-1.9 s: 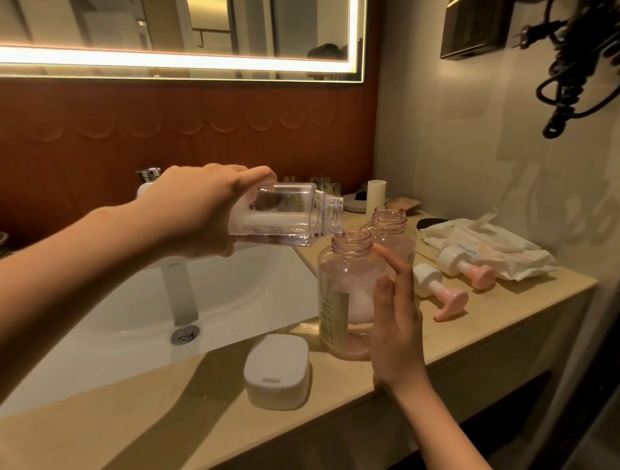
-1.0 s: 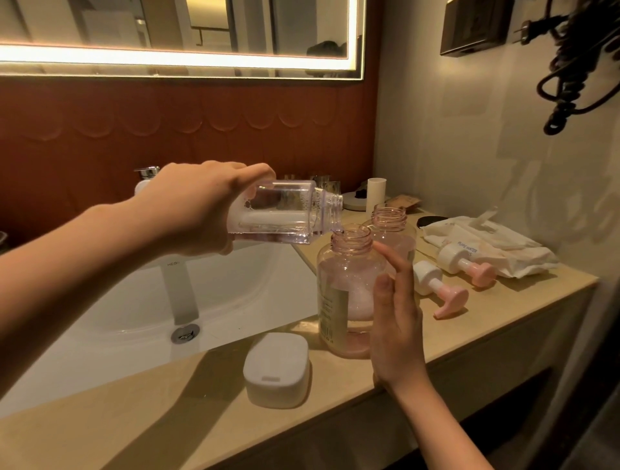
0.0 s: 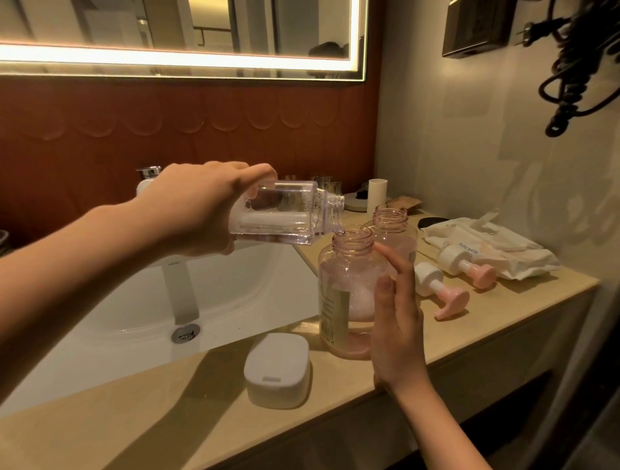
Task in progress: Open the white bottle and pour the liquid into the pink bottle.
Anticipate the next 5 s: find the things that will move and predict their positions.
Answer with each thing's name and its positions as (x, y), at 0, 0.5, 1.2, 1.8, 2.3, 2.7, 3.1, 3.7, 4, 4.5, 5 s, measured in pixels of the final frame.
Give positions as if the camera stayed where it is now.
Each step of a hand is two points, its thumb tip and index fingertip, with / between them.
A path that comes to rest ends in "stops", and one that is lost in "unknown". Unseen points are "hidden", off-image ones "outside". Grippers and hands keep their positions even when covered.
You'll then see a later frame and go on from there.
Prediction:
white and clear plastic bottle: (247, 208) (246, 208) (246, 208) (246, 208) (246, 219) (231, 246) (176, 261) (143, 278) (154, 275) (186, 266) (208, 257)
pink translucent bottle: (394, 246) (394, 246) (394, 246) (394, 246) (394, 246) (394, 246) (394, 246) (410, 250) (442, 272) (358, 343) (363, 288)
pink translucent bottle: (353, 294) (352, 293) (353, 294) (353, 294) (352, 294) (351, 294) (354, 290) (354, 290) (354, 290) (368, 266) (383, 241)
left hand: (234, 236)/(276, 170) (232, 238)/(275, 172) (233, 238)/(275, 171) (234, 238)/(276, 173) (236, 256)/(272, 184) (233, 288)/(247, 219) (191, 300)/(197, 234) (161, 324)/(169, 248) (175, 326)/(183, 241) (217, 306)/(205, 235) (239, 296)/(226, 229)
right hand: (389, 272)/(375, 241) (390, 271)/(373, 242) (388, 271)/(374, 243) (390, 274)/(375, 243) (391, 274)/(374, 244) (390, 274)/(374, 238) (402, 247)/(418, 223) (381, 249)/(422, 220) (428, 278)/(415, 234) (344, 372)/(330, 299) (344, 289)/(352, 242)

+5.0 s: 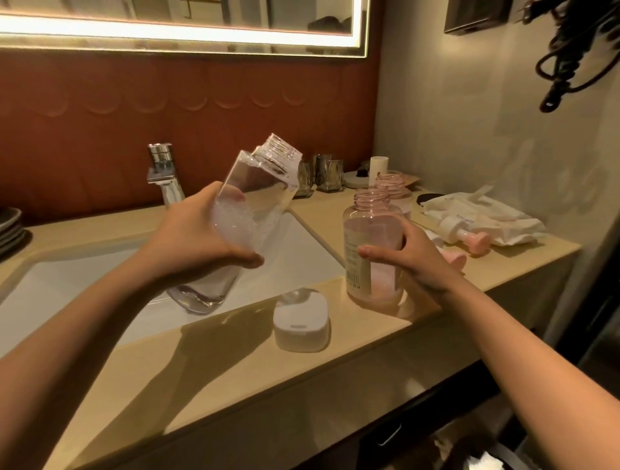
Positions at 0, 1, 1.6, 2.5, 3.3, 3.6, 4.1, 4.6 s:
white and clear plastic bottle: (235, 223) (275, 207) (270, 192) (268, 181) (268, 179) (267, 177) stops
left hand: (265, 257)/(250, 197) (280, 239)/(287, 174) (272, 226)/(290, 159) (263, 213)/(292, 148) (261, 210)/(290, 149) (261, 205)/(293, 144) (262, 205)/(294, 143) (256, 199)/(294, 142)
right hand: (359, 251)/(363, 211) (336, 279)/(375, 201) stops

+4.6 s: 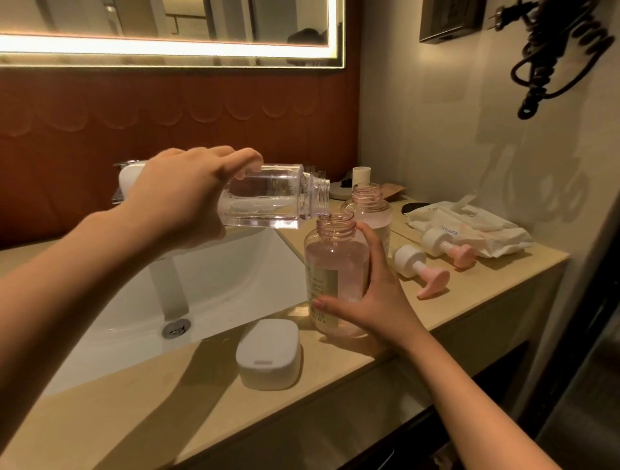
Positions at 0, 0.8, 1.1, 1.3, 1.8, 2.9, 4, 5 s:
left hand: (220, 219)/(258, 158) (221, 220)/(258, 157) (222, 222)/(256, 158) (220, 221)/(257, 159) (219, 221)/(258, 159) (222, 218)/(259, 157) (212, 211)/(248, 159) (212, 210)/(251, 157)

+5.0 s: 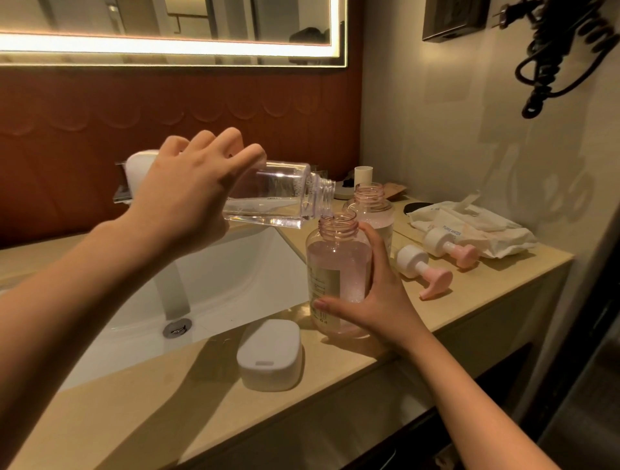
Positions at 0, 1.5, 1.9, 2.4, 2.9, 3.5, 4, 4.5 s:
left hand: (214, 209)/(253, 155) (212, 203)/(256, 151) (211, 201)/(256, 152) (210, 201)/(256, 151) (210, 198)/(255, 150) (208, 198)/(255, 151) (209, 200)/(253, 153) (211, 197)/(260, 142)
right hand: (310, 304)/(350, 216) (310, 304)/(351, 218) (311, 303)/(353, 217) (311, 294)/(351, 214) (365, 247)/(349, 216) stops

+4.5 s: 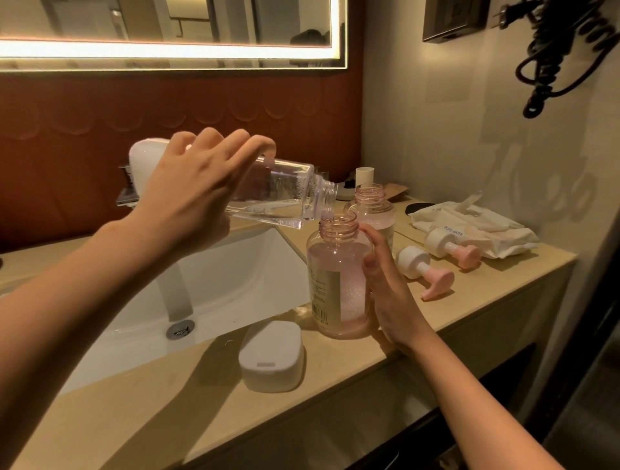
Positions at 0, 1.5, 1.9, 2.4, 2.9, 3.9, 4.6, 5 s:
white and clear plastic bottle: (234, 184) (235, 174) (235, 172) (237, 168) (238, 156) (272, 108) (271, 105) (235, 191)
left hand: (212, 200)/(260, 145) (218, 187)/(268, 141) (221, 189)/(271, 141) (216, 186)/(275, 140) (228, 181)/(282, 134) (281, 152)/(329, 123) (289, 153)/(338, 121) (239, 209)/(284, 152)

